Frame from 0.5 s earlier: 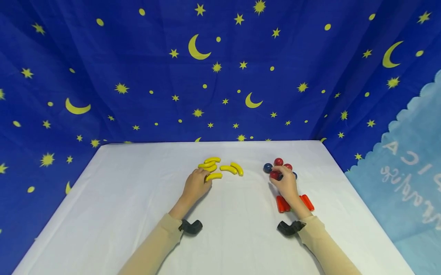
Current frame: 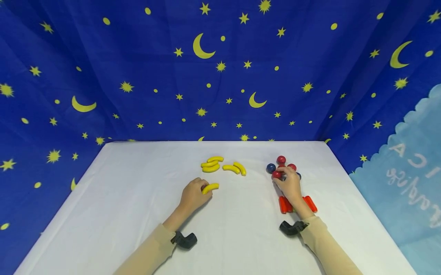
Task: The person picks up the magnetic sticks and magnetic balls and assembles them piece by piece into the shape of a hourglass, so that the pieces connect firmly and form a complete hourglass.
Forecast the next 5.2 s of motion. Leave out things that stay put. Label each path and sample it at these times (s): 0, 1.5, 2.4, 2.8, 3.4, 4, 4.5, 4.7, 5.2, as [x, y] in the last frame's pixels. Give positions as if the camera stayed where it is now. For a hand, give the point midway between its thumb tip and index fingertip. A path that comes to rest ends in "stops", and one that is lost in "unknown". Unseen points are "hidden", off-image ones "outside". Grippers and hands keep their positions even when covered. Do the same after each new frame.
yellow curved magnetic stick: [210, 187] [206, 198] [206, 204] [206, 204] [206, 202] [207, 203] [207, 211] [206, 214] [212, 212]
yellow curved magnetic stick: [240, 167] [240, 167] [240, 166] [242, 167] [236, 172] [224, 182] [214, 184] [211, 186] [209, 184]
red magnetic ball: [277, 176] [218, 184] [214, 187] [214, 187] [212, 184] [211, 185] [205, 195] [203, 199] [203, 198]
right hand: [274, 174] [217, 185] [236, 167] [243, 169] [238, 175] [226, 183] [216, 184] [212, 186] [242, 172]

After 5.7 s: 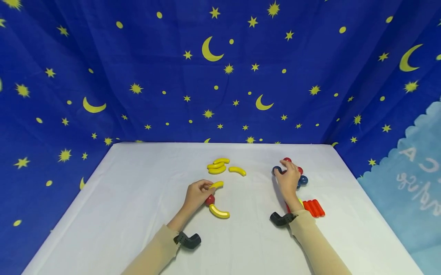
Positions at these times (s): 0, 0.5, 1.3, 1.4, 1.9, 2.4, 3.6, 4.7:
yellow curved magnetic stick: [218, 213] [218, 213] [217, 214] [217, 215] [218, 219] [219, 221] [222, 218] [227, 218]
yellow curved magnetic stick: [215, 185] [215, 185] [214, 186] [214, 186] [209, 188] [206, 191] [206, 191] [202, 207]
yellow curved magnetic stick: [238, 170] [238, 170] [238, 170] [238, 170] [238, 170] [237, 170] [229, 183] [221, 184]
red magnetic ball: [210, 200] [210, 200] [208, 201] [209, 201] [206, 207] [205, 211] [208, 210] [210, 215]
blue magnetic ball: [276, 170] [277, 169] [235, 178] [230, 179] [221, 186] [217, 188] [216, 185] [207, 188]
right hand: [277, 165] [274, 167] [233, 177] [229, 179] [222, 186] [233, 170] [231, 185] [252, 172]

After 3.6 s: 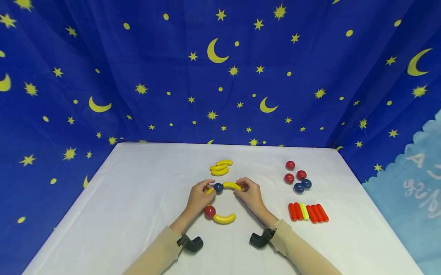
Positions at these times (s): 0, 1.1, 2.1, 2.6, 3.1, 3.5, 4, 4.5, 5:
yellow curved magnetic stick: [225, 220] [229, 220] [229, 220] [229, 220] [230, 221] [230, 221] [227, 222] [234, 214] [238, 212]
yellow curved magnetic stick: [209, 192] [205, 209] [204, 211] [204, 211] [204, 212] [204, 213] [204, 213] [209, 212] [215, 212]
yellow curved magnetic stick: [232, 185] [224, 186] [221, 186] [220, 186] [220, 186] [221, 187] [221, 186] [223, 188] [225, 188]
red magnetic ball: [210, 212] [212, 217] [213, 219] [213, 220] [213, 220] [213, 220] [213, 220] [220, 219] [228, 217]
blue magnetic ball: [218, 187] [209, 190] [207, 190] [207, 190] [206, 190] [207, 190] [207, 191] [209, 192] [211, 194]
red magnetic ball: [289, 179] [289, 179] [285, 175] [248, 184] [233, 192] [233, 193] [233, 193] [235, 196] [238, 194]
right hand: [233, 187] [255, 175] [281, 172] [245, 182] [229, 191] [236, 194] [223, 221] [226, 216] [234, 208]

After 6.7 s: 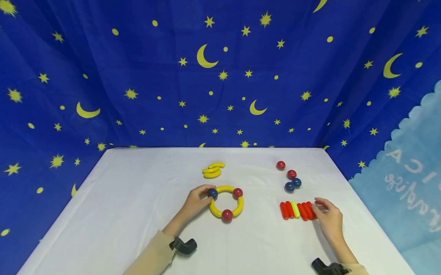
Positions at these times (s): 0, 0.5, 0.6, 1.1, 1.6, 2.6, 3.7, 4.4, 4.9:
red straight magnetic stick: [316, 209] [316, 208] [316, 208] [294, 184] [245, 182] [239, 184] stops
red straight magnetic stick: [311, 210] [311, 210] [311, 210] [311, 210] [311, 210] hidden [305, 199] [236, 201] [229, 208]
right hand: [313, 202] [312, 206] [312, 206] [293, 184] [244, 181] [286, 191] [302, 196] [235, 200] [225, 210]

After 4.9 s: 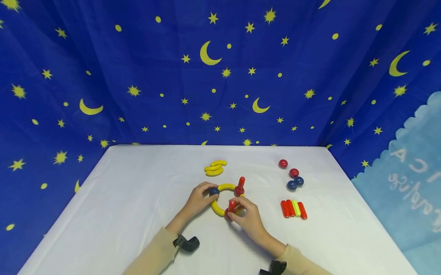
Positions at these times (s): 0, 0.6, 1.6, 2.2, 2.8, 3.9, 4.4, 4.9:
yellow curved magnetic stick: [240, 205] [236, 188] [228, 186] stops
yellow curved magnetic stick: [217, 209] [230, 213] stops
yellow curved magnetic stick: [226, 186] [214, 191] [228, 211] stops
red magnetic ball: [229, 214] [242, 201] [238, 186] stops
blue magnetic ball: [214, 192] [216, 207] [243, 208] stops
red magnetic ball: [239, 191] [225, 185] [219, 198] stops
red straight magnetic stick: [241, 182] [225, 176] [220, 190] stops
red straight magnetic stick: [232, 206] [244, 194] [238, 176] [239, 175] [239, 175] [239, 175] [239, 175] [239, 180]
red straight magnetic stick: [302, 210] [302, 210] [302, 210] [303, 210] [305, 200] [246, 200] stops
right hand: [227, 208] [239, 197] [249, 179] [302, 204] [303, 198] [243, 200] [246, 181] [236, 183]

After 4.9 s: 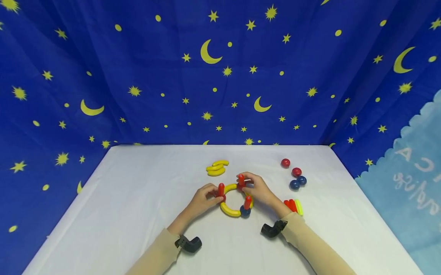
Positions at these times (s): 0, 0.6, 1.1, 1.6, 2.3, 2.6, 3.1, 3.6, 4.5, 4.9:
yellow curved magnetic stick: [230, 187] [230, 187] [230, 187] [230, 187] [230, 187] [230, 187] [230, 187] [230, 187] [225, 210] [225, 210]
yellow curved magnetic stick: [229, 212] [229, 212] [229, 212] [229, 212] [229, 212] [229, 212] [229, 212] [229, 212] [228, 186] [227, 187]
yellow curved magnetic stick: [229, 212] [229, 212] [229, 212] [229, 212] [229, 212] [229, 212] [229, 212] [229, 212] [245, 209] [247, 206]
red magnetic ball: [241, 186] [241, 186] [241, 186] [241, 186] [241, 186] [241, 186] [241, 186] [234, 187] [220, 190] [219, 194]
red magnetic ball: [221, 198] [221, 198] [221, 198] [221, 198] [221, 198] [221, 198] [221, 198] [221, 198] [234, 213] [239, 212]
red straight magnetic stick: [221, 189] [221, 189] [221, 189] [221, 189] [221, 189] [221, 189] [221, 190] [228, 193] [235, 200] [238, 200]
red straight magnetic stick: [241, 180] [243, 179] [244, 179] [244, 179] [244, 179] [244, 179] [244, 179] [244, 179] [220, 183] [219, 186]
red straight magnetic stick: [247, 202] [247, 202] [247, 202] [247, 202] [247, 202] [247, 202] [246, 201] [243, 198] [243, 189] [245, 188]
blue magnetic ball: [294, 185] [294, 185] [294, 185] [294, 185] [260, 185] [247, 192] [245, 191] [240, 188] [235, 186] [237, 186]
left hand: [221, 197] [221, 197] [222, 196] [221, 197] [221, 196] [221, 196] [220, 194] [225, 196] [229, 203] [218, 189]
right hand: [238, 183] [238, 181] [279, 178] [291, 184] [259, 185] [246, 192] [242, 197] [239, 198] [238, 189] [237, 187]

